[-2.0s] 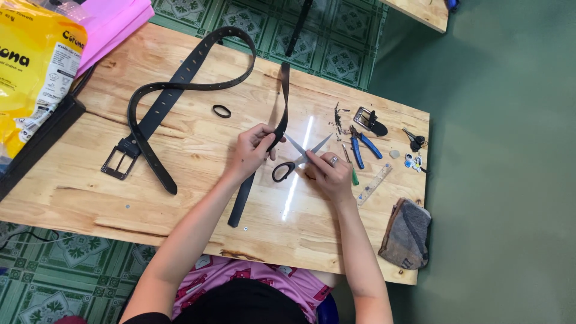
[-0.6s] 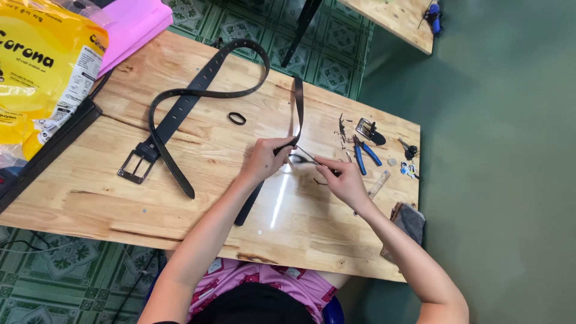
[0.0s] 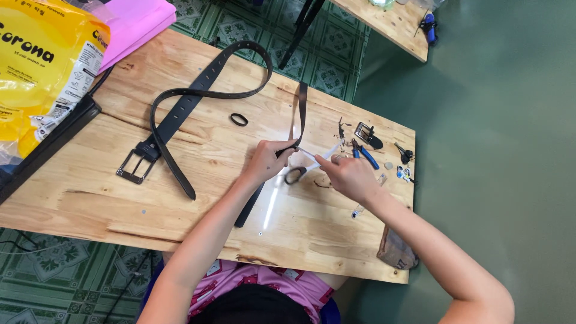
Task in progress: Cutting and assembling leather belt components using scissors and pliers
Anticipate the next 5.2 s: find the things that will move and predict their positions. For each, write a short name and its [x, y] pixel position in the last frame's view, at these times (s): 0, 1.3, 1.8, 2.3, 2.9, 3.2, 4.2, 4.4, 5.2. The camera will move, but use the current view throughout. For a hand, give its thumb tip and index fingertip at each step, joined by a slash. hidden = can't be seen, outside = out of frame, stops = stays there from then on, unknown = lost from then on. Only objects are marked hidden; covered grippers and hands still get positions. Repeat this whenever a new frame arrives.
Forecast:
large black-handled scissors: [317, 163] [316, 164] [308, 158] [309, 162] [309, 168] stops
left hand: [290, 151]/[298, 140] [292, 148]/[298, 139] [289, 141]/[295, 141] [292, 143]/[294, 147] [290, 150]/[294, 139] [291, 152]/[292, 141] [292, 141]/[298, 153] [292, 143]/[292, 151] [292, 143]/[288, 153]
right hand: [325, 169]/[319, 160] [319, 172]/[313, 160] [318, 171]/[317, 160] [324, 173]/[324, 170] [325, 178]/[321, 176] [323, 183]/[319, 180] [327, 179]/[322, 179] stops

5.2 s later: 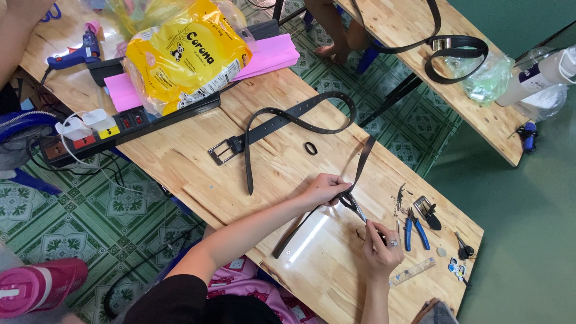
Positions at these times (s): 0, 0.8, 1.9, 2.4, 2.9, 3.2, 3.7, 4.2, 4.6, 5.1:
black leather strap without buckle: [342, 193] [342, 194] [342, 195] [345, 198] [349, 196] [353, 204] [350, 200] stops
large black-handled scissors: [358, 211] [357, 210] [359, 213] [363, 214] [375, 219] [375, 228] [380, 219] stops
left hand: [351, 183]/[345, 191] [350, 183]/[344, 191] [351, 184]/[345, 194] [354, 188]/[351, 197] [358, 193]/[357, 201] [357, 198]/[357, 199] [355, 194]/[354, 197] stops
right hand: [370, 225]/[367, 222] [371, 224]/[366, 222] [371, 225]/[369, 223] [381, 231]/[376, 224] [381, 235]/[381, 229] [378, 237]/[380, 229] [389, 234]/[385, 225] [380, 237]/[391, 227] [393, 225]/[389, 224] [381, 240]/[393, 221]

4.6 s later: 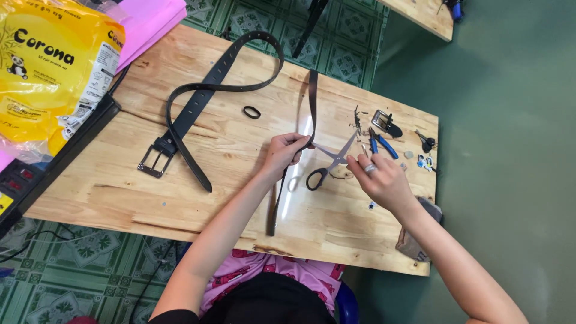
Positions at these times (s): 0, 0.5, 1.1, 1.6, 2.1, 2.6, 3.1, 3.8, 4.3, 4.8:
right hand: [355, 161]/[352, 161] [350, 176]/[355, 154] [365, 155]/[361, 152] [371, 160]/[367, 147] [355, 172]/[351, 163] [364, 166]/[360, 164] [363, 177]/[358, 162] [350, 174]/[351, 157] [356, 164]/[354, 162] [364, 162]/[362, 146]

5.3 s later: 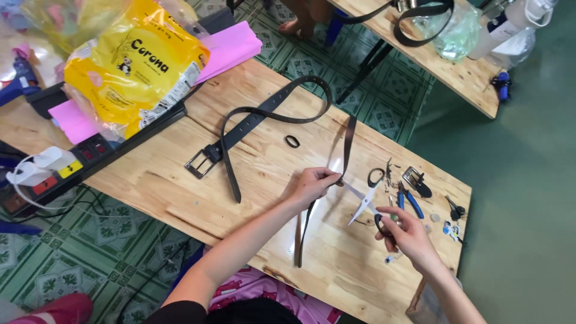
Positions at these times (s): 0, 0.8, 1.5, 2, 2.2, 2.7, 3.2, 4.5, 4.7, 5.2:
black leather strap without buckle: [336, 182] [333, 180] [333, 180] [337, 183] [339, 182] [328, 175] [331, 180] [341, 194] [344, 196] [346, 196]
large black-handled scissors: [366, 201] [366, 194] [364, 196] [363, 205] [366, 206] [370, 206] [359, 205] [362, 212] stops
left hand: [339, 174]/[338, 179] [337, 172]/[339, 177] [336, 172]/[337, 177] [341, 172]/[342, 175] [346, 175]/[344, 176] [336, 161]/[332, 170] [343, 167]/[336, 174] [347, 180]/[346, 183] [342, 180]/[341, 182] [341, 172]/[341, 182]
right hand: [384, 217]/[375, 211] [382, 219]/[395, 191] [369, 226]/[381, 202] [391, 214]/[385, 232] [392, 212]/[387, 231] [389, 219]/[380, 232] [380, 214]/[378, 218] [326, 223]/[325, 222] [330, 224]/[331, 224] [329, 222]/[336, 224]

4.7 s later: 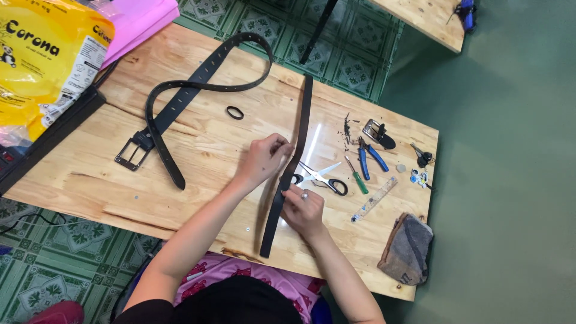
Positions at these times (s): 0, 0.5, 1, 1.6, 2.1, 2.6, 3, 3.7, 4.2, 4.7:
black leather strap without buckle: [293, 162] [295, 162] [292, 162] [291, 162] [303, 163] [306, 164] [305, 163] [306, 163] [298, 163] [288, 156]
left hand: [291, 146]/[290, 147] [284, 138]/[286, 148] [289, 150]/[295, 135] [289, 148]/[293, 141] [288, 142]/[297, 139] [285, 144]/[291, 115] [288, 160]/[287, 125] [245, 115]/[281, 109] [303, 160]/[302, 146] [293, 148]/[300, 145]
right hand: [282, 195]/[282, 194] [281, 193]/[288, 193] [281, 197]/[286, 197] [280, 199]/[285, 196] [289, 196]/[297, 192] [292, 190]/[303, 191] [289, 190]/[300, 190] [289, 190]/[301, 189] [281, 204]/[289, 193] [296, 188]/[295, 183]

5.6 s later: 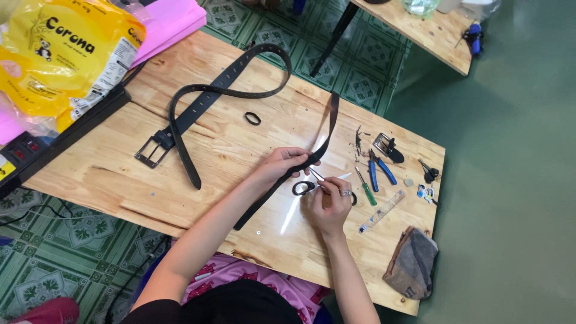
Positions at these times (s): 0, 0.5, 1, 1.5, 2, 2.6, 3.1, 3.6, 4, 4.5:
black leather strap without buckle: [304, 164] [301, 163] [299, 161] [301, 160] [285, 150] [280, 150] [285, 153] [285, 150] [283, 145] [281, 142]
large black-handled scissors: [322, 183] [323, 183] [333, 174] [338, 174] [335, 179] stops
green-handled screwdriver: [365, 186] [365, 186] [365, 186] [365, 186] [365, 186] [366, 189] [364, 184] [358, 180] [353, 182] [353, 182]
left hand: [308, 156]/[315, 155] [307, 154]/[314, 152] [304, 152]/[311, 150] [308, 155]/[310, 151] [295, 147]/[294, 149] [293, 144]/[289, 150] [286, 138]/[293, 157] [290, 142]/[293, 153] [291, 140]/[293, 136] [290, 140]/[289, 140]
right hand: [322, 185]/[320, 182] [305, 186]/[333, 173] [321, 189]/[337, 171] [328, 189]/[334, 173] [366, 190]/[375, 186] [360, 194]/[370, 190] [362, 184]/[365, 184] [354, 176]/[360, 179] [376, 169]/[383, 177] [370, 175]/[384, 171]

